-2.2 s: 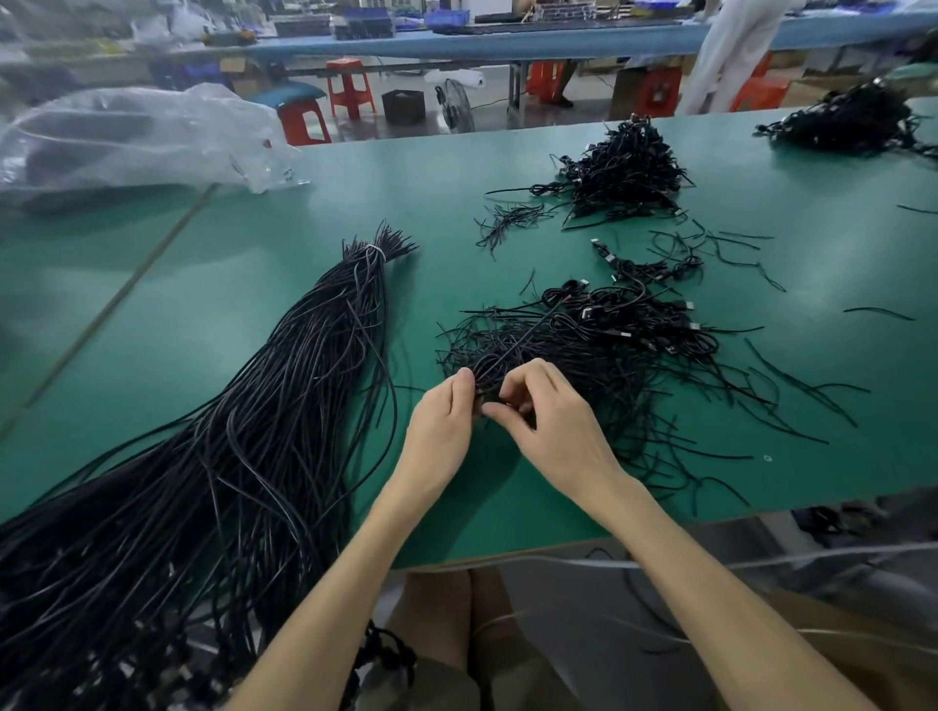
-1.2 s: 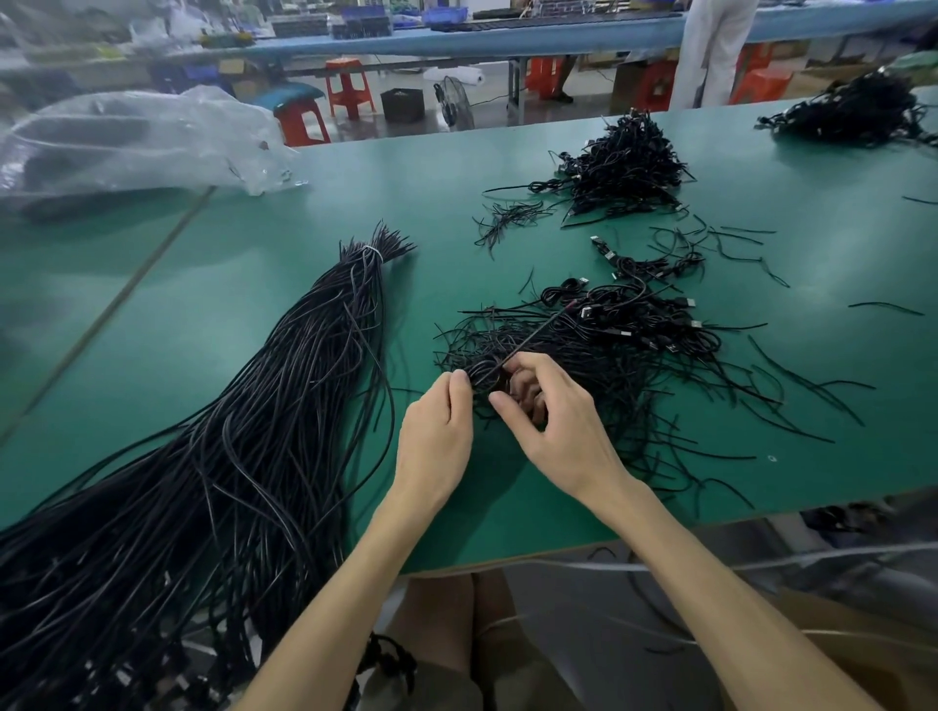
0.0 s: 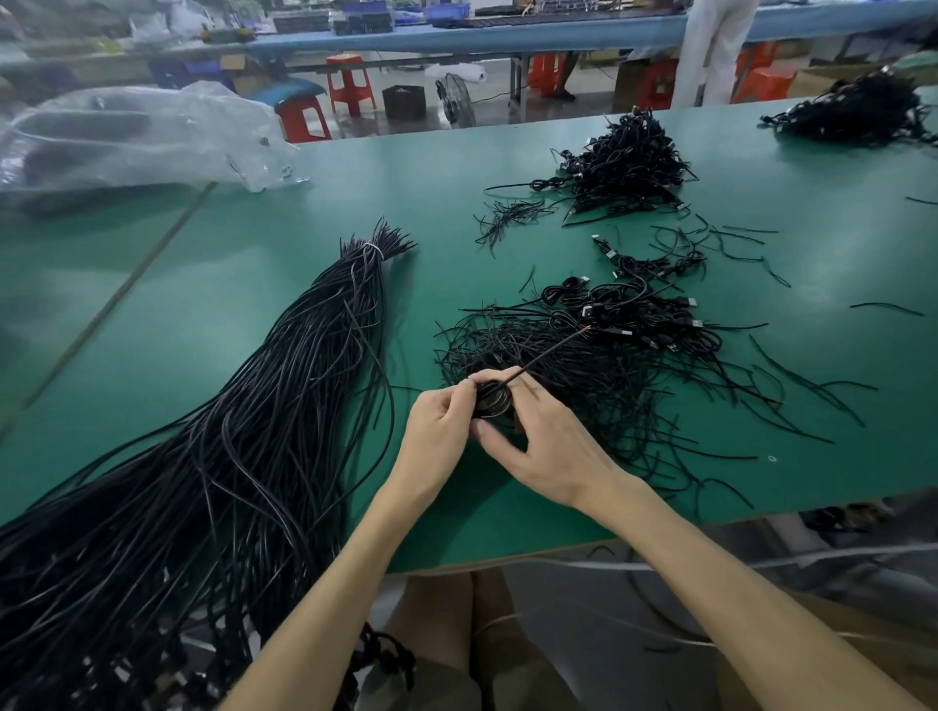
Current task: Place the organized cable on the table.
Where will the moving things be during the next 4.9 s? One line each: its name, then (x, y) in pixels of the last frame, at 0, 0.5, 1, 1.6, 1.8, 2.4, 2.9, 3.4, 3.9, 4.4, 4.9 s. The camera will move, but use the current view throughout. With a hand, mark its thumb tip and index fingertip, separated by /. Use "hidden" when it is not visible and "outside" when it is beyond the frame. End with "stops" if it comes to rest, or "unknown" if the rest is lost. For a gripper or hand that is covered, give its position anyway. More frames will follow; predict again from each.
black USB cable: (491, 397) (492, 398) (487, 401) (484, 399) (484, 397) (485, 396) (504, 373) (503, 368) (482, 383) (483, 382) (444, 445)
left hand: (473, 379)/(493, 424) (470, 375)/(467, 423) (461, 365)/(457, 426) (461, 364)/(457, 423) (459, 368)/(454, 415) (460, 370)/(453, 418) (479, 376)/(495, 380) (491, 369)/(490, 340) (485, 393)/(487, 369) (449, 363)/(473, 361) (479, 386)/(445, 435)
right hand: (476, 419)/(473, 375) (477, 419)/(484, 402) (484, 415)/(497, 408) (485, 413)/(501, 415) (480, 411)/(494, 414) (488, 414)/(487, 418) (507, 390)/(496, 388) (508, 381)/(518, 391) (484, 406)/(482, 408) (499, 399)/(503, 412) (475, 418)/(486, 443)

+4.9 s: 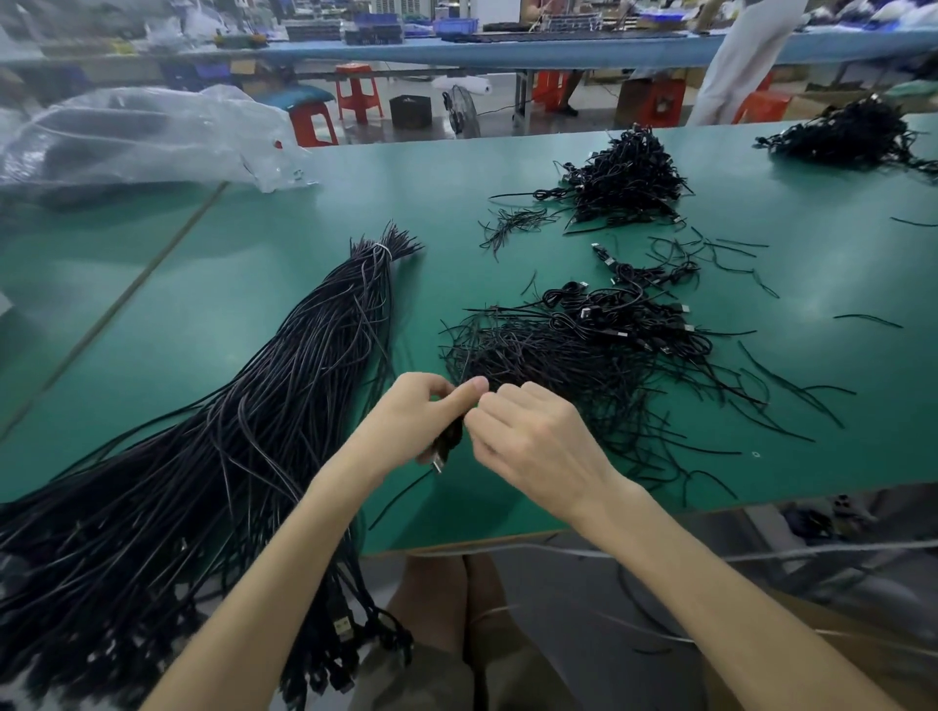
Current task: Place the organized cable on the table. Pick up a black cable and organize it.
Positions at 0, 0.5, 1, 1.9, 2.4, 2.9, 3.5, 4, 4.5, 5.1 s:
black USB cable: (451, 432) (561, 306) hidden hidden hidden hidden hidden hidden hidden hidden
black USB cable: hidden hidden (306, 353) (439, 357) (431, 314) (436, 386) (444, 420) (457, 402) (413, 399) (407, 432)
left hand: (485, 379)/(451, 424) (371, 382)/(333, 371) (305, 388)/(300, 384) (382, 363)/(410, 352) (328, 321)/(358, 303) (351, 294)/(372, 325) (494, 502)/(499, 532) (478, 421)/(513, 434) (407, 346)/(474, 343) (421, 444)/(406, 471)
right hand: (481, 407)/(490, 431) (585, 301)/(570, 322) (578, 350)/(566, 340) (578, 372)/(553, 378) (539, 421)/(528, 416) (480, 402)/(471, 441) (462, 383)/(477, 428) (476, 354)/(478, 405) (424, 423)/(436, 467) (442, 404)/(464, 433)

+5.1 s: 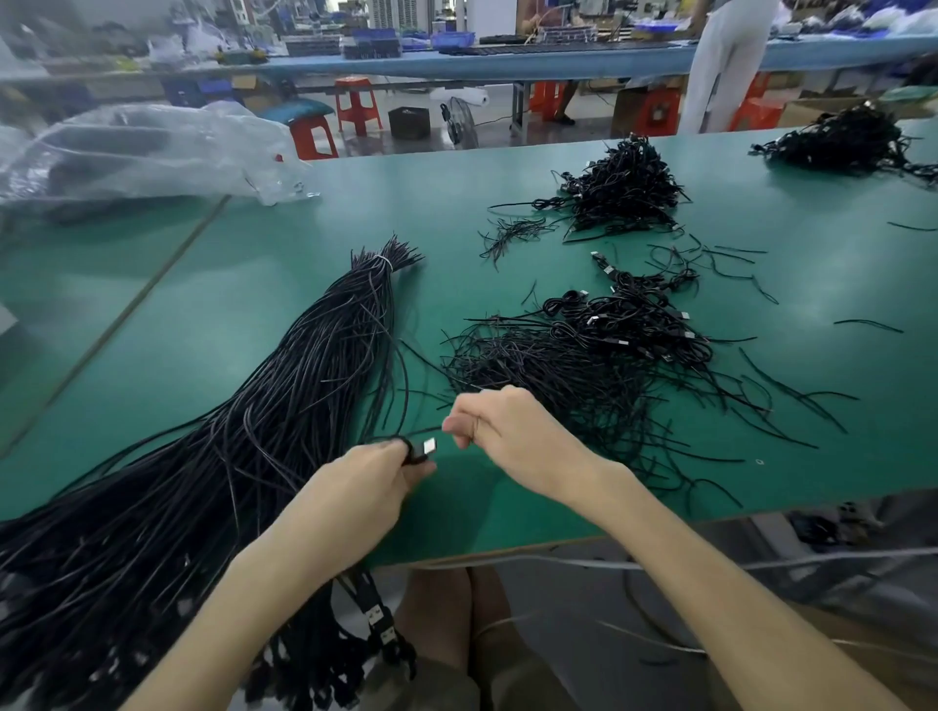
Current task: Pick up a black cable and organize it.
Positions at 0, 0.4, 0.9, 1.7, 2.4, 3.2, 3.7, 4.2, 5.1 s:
black USB cable: (410, 444) (408, 408) (402, 407) (404, 470) (383, 399) (431, 409) (431, 401) (439, 425) (440, 435)
left hand: (424, 457)/(409, 484) (419, 421)/(445, 369) (412, 394)/(451, 363) (436, 482)/(402, 513) (384, 359)/(432, 380) (429, 364)/(451, 409) (448, 396)/(494, 398) (461, 429)/(483, 439) (452, 433)/(488, 435)
right hand: (445, 416)/(467, 445) (443, 388)/(451, 438) (427, 407)/(432, 459) (431, 413)/(434, 434) (429, 433)/(433, 470) (434, 443)/(434, 417) (440, 444)/(437, 434) (431, 472)/(433, 432) (439, 475)/(443, 387)

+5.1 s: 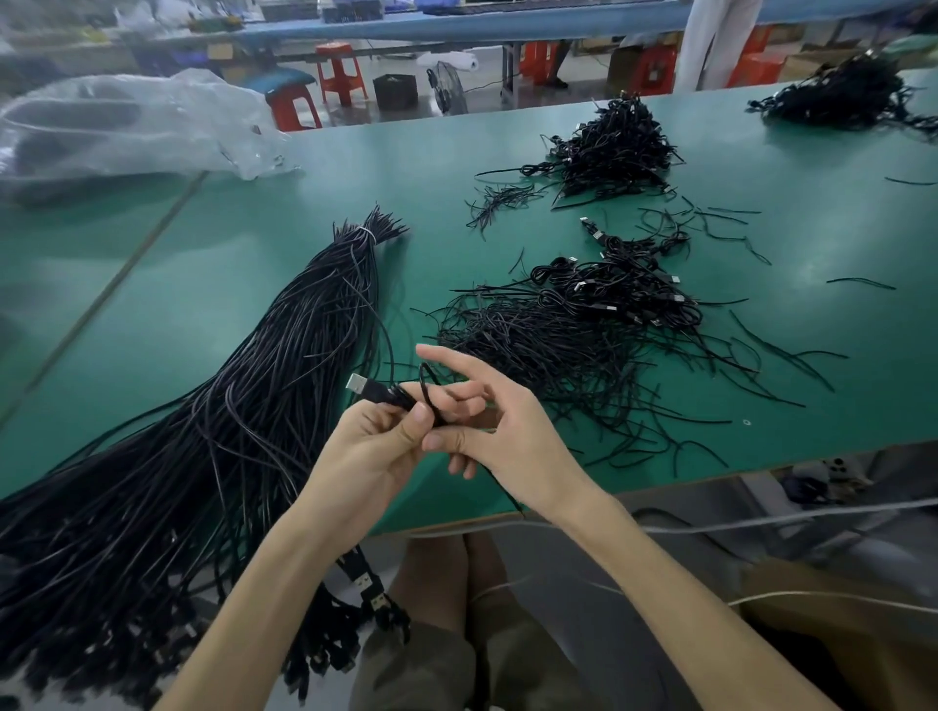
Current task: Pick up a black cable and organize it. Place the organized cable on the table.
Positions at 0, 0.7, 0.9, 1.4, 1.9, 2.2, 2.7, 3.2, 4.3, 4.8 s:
black USB cable: (418, 402) (411, 397) (408, 397) (408, 392) (423, 405) (431, 406) (451, 432) (450, 428) (414, 359) (441, 366)
black twist tie: hidden hidden hidden hidden hidden hidden hidden hidden (522, 314) (451, 383)
left hand: (429, 399)/(465, 400) (443, 410)/(473, 401) (437, 402)/(466, 388) (428, 418)/(443, 406) (444, 420)/(427, 416) (442, 422)/(416, 399) (452, 421)/(429, 450) (452, 424)/(430, 460) (406, 358)/(410, 394) (427, 354)/(439, 397)
right hand: (419, 442)/(420, 354) (421, 441)/(417, 389) (425, 431)/(417, 386) (428, 418)/(422, 366) (466, 433)/(444, 410) (487, 433)/(460, 420) (490, 446)/(462, 438) (484, 427)/(459, 425) (524, 310)/(527, 321) (455, 383)/(462, 400)

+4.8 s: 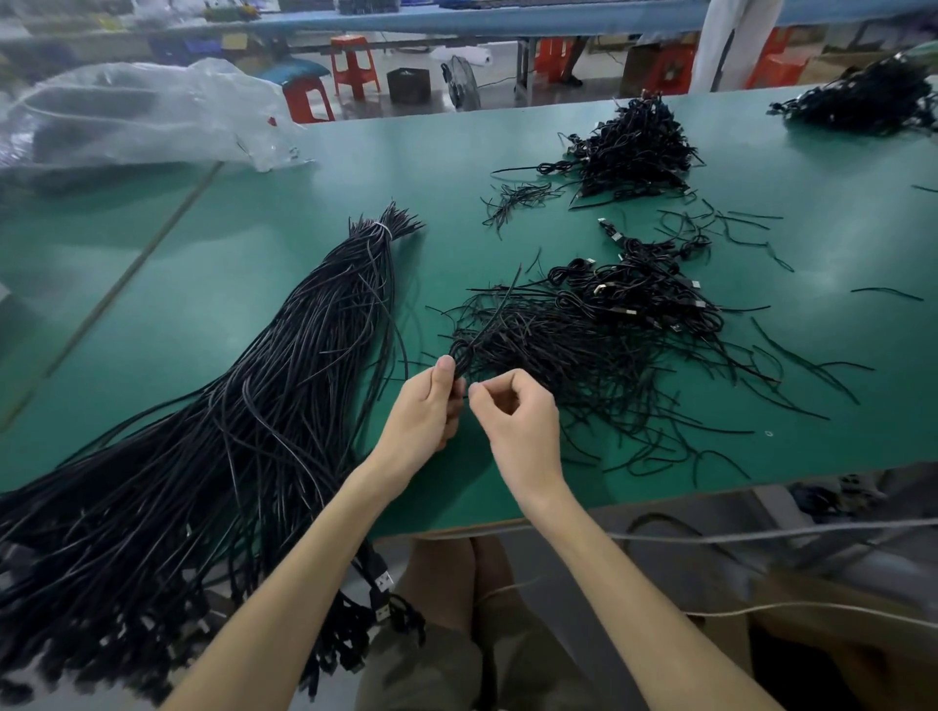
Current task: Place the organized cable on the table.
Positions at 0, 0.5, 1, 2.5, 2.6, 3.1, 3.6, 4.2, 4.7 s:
black USB cable: (459, 367) (466, 381) (475, 379) (456, 383) (455, 383) (463, 389) (453, 389) (477, 349) (472, 376)
black twist tie: (469, 384) (470, 384) (460, 397) (451, 399) (451, 399) (462, 397) hidden hidden hidden
left hand: (445, 354)/(456, 398) (454, 364)/(457, 410) (459, 370)/(467, 414) (439, 380)/(430, 416) (439, 381)/(427, 415) (446, 368)/(447, 411) (436, 381)/(460, 332) (448, 324)/(440, 399) (453, 360)/(482, 368)
right hand: (473, 385)/(479, 402) (480, 375)/(487, 374) (457, 399)/(457, 364) (458, 401)/(462, 417) (458, 400)/(460, 420) (472, 393)/(477, 415) (474, 372)/(481, 390) (469, 370)/(461, 379) (491, 382)/(494, 401)

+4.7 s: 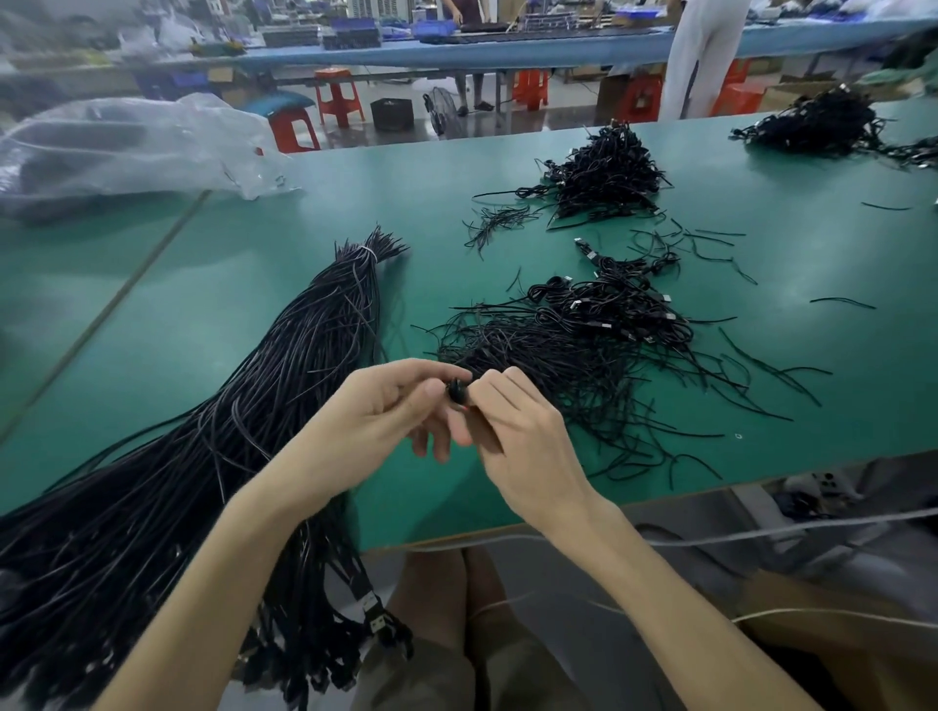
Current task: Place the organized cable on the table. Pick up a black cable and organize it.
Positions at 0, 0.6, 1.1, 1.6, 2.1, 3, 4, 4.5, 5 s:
black USB cable: (456, 391) (411, 438) (552, 274) hidden hidden hidden hidden hidden hidden
black USB cable: hidden hidden hidden (445, 416) (446, 418) (426, 448) (403, 403) (413, 473) (395, 442)
left hand: (437, 377)/(465, 384) (440, 379)/(391, 428) (380, 416)/(333, 427) (444, 418)/(426, 440) (407, 436)/(393, 476) (330, 348)/(327, 382) (383, 364)/(458, 348) (425, 478)/(400, 534) (354, 335)/(403, 368)
right hand: (474, 397)/(477, 415) (441, 410)/(451, 430) (566, 268)/(559, 286) (487, 403)/(453, 352) (504, 392)/(502, 397) (518, 441)/(518, 462) (427, 426)/(431, 474) (429, 449)/(458, 486) (414, 449)/(429, 495)

